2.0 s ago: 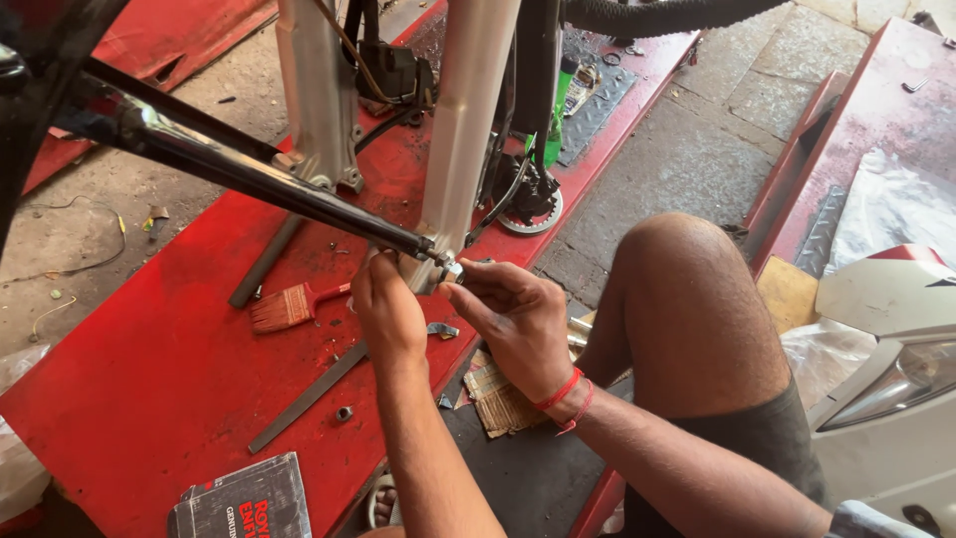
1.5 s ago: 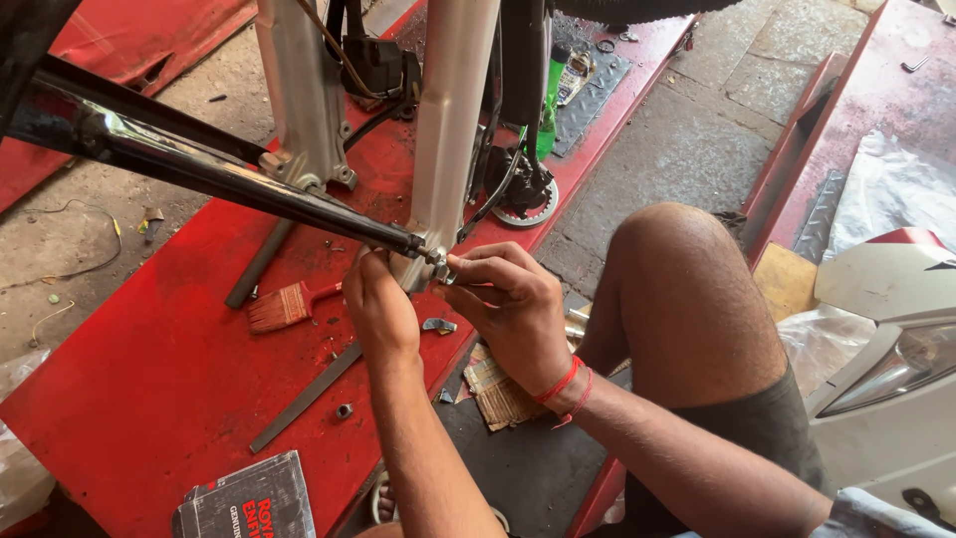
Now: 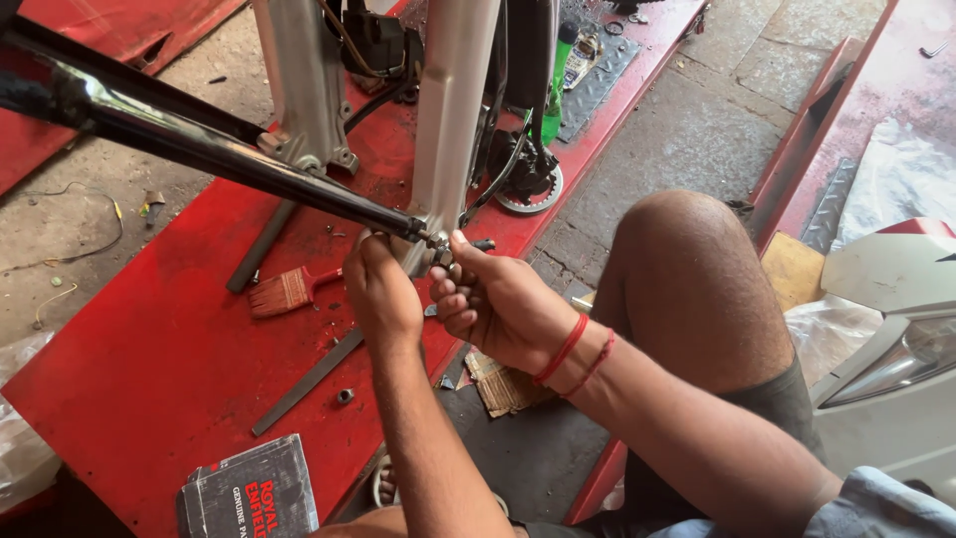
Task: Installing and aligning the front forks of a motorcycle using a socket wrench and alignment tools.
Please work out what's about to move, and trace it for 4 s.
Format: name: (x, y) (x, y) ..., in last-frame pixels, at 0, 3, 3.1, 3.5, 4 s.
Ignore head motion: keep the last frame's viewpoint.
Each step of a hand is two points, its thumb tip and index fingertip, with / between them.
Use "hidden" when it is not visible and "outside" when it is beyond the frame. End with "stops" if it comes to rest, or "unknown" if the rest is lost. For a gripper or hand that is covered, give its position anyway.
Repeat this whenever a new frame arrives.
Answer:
right hand: (461, 231)/(444, 274) (429, 256)/(416, 290) (431, 251)/(415, 281) (434, 250)/(455, 291) (449, 243)/(442, 302)

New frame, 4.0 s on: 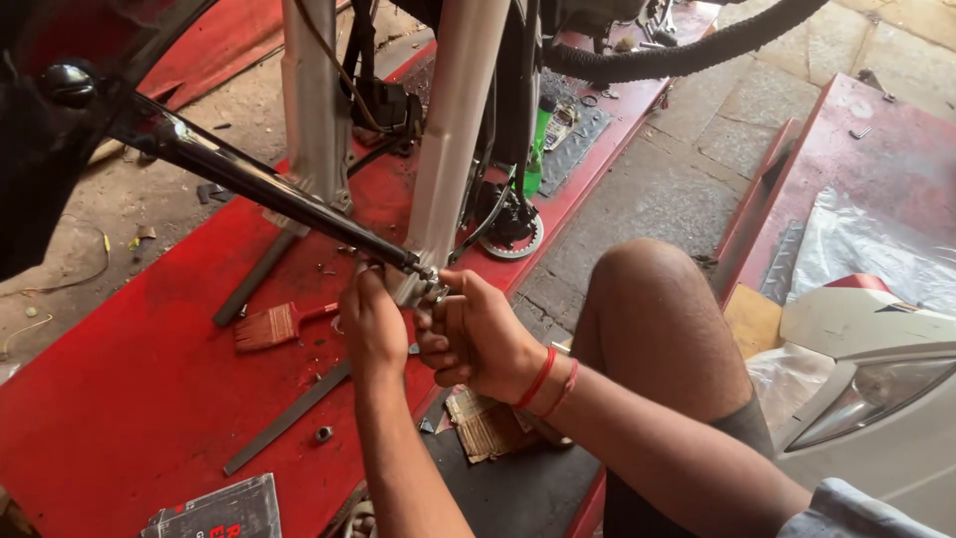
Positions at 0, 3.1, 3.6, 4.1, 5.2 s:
right hand: (442, 269)/(434, 323) (454, 315)/(457, 311) (442, 317)/(447, 303) (449, 312)/(445, 298) (443, 308)/(441, 301)

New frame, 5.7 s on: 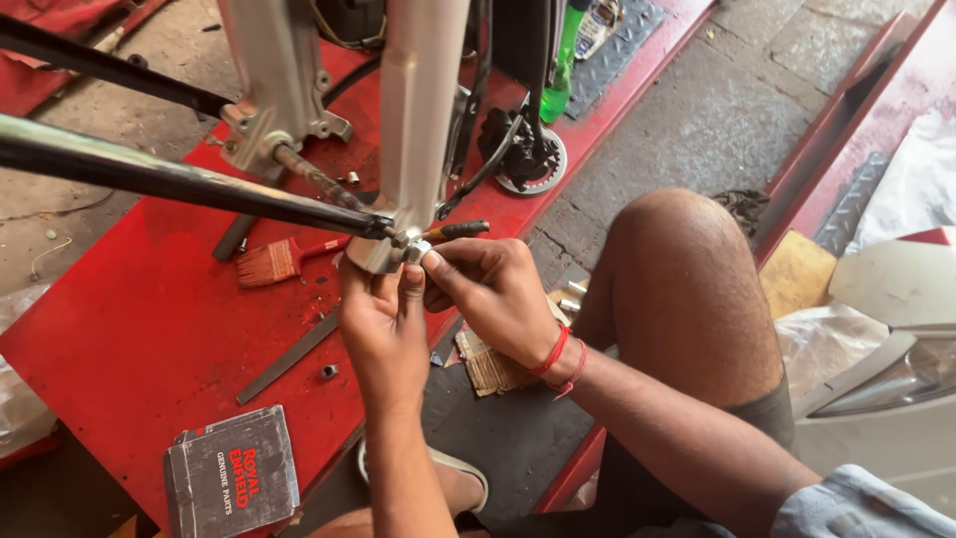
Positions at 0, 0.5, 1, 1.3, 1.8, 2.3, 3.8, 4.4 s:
left hand: (412, 261)/(385, 233) (417, 265)/(377, 239) (416, 258)/(380, 237) (420, 261)/(387, 237) (417, 261)/(379, 238) (416, 262)/(378, 239) (384, 271)/(376, 234) (384, 281)/(376, 237)
right hand: (429, 258)/(420, 260) (429, 263)/(425, 247) (432, 261)/(430, 247) (434, 262)/(433, 246) (433, 265)/(429, 249) (431, 266)/(429, 254) (406, 249)/(406, 258) (412, 238)/(412, 265)

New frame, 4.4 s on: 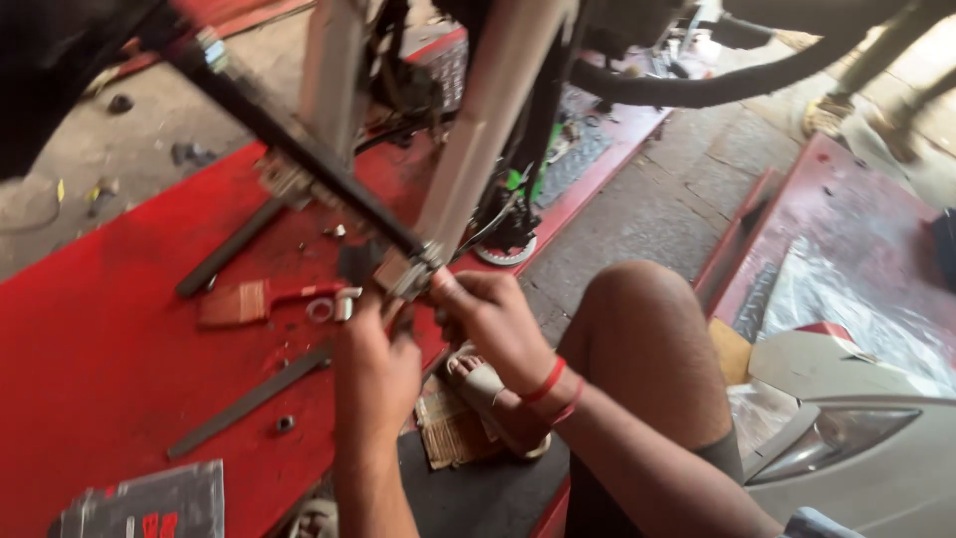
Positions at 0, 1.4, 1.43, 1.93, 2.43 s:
left hand: (405, 312)/(405, 271) (393, 286)/(399, 263) (391, 286)/(399, 264) (410, 288)/(399, 270) (411, 291)/(400, 275)
right hand: (439, 275)/(429, 302) (452, 254)/(446, 295) (450, 253)/(445, 293) (451, 238)/(442, 303) (449, 270)/(434, 304)

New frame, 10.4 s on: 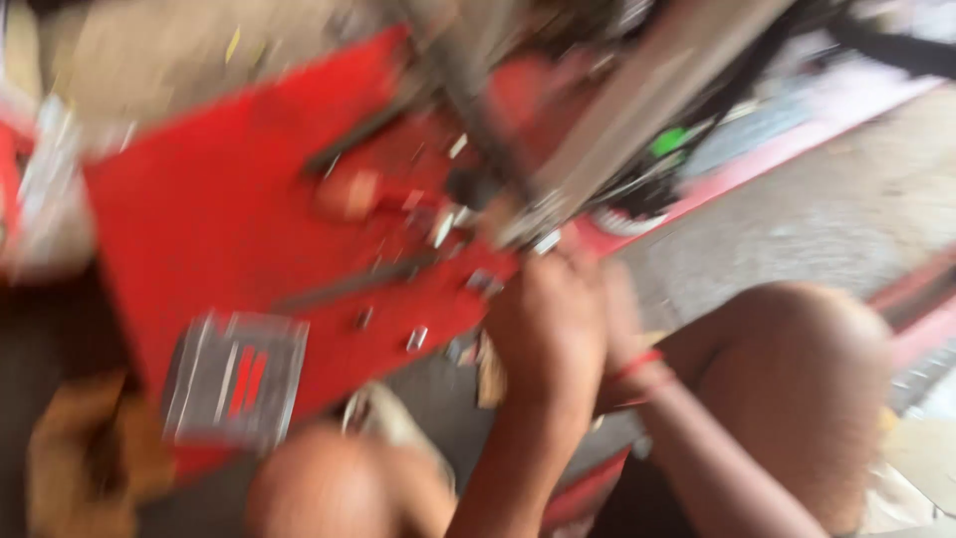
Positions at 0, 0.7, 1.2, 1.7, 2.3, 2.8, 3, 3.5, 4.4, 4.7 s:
silver axle nut: (545, 241) hidden hidden (495, 266) (459, 296) (459, 296) (457, 302) (462, 301) (477, 307) (479, 318)
socket wrench with black and orange handle: (456, 221) hidden hidden (612, 366) (541, 399) (429, 386) (383, 396) (397, 389) (424, 381) (421, 392)
left hand: (572, 239)/(559, 281) (555, 249)/(551, 262) (552, 260)/(555, 270) (480, 270)/(501, 269) (420, 313)/(457, 288) (449, 306)/(459, 283) (457, 305)/(466, 283) (462, 303)/(469, 279) (466, 310)/(471, 281) (478, 317)/(491, 298)
right hand: (561, 277)/(560, 284) (644, 332)/(637, 330) (573, 345)/(566, 340) (606, 403)/(586, 418) (535, 399)/(537, 348) (487, 357)/(485, 307) (481, 352)/(466, 311) (483, 338)/(486, 303) (500, 327)/(520, 299) (506, 345)/(516, 310)

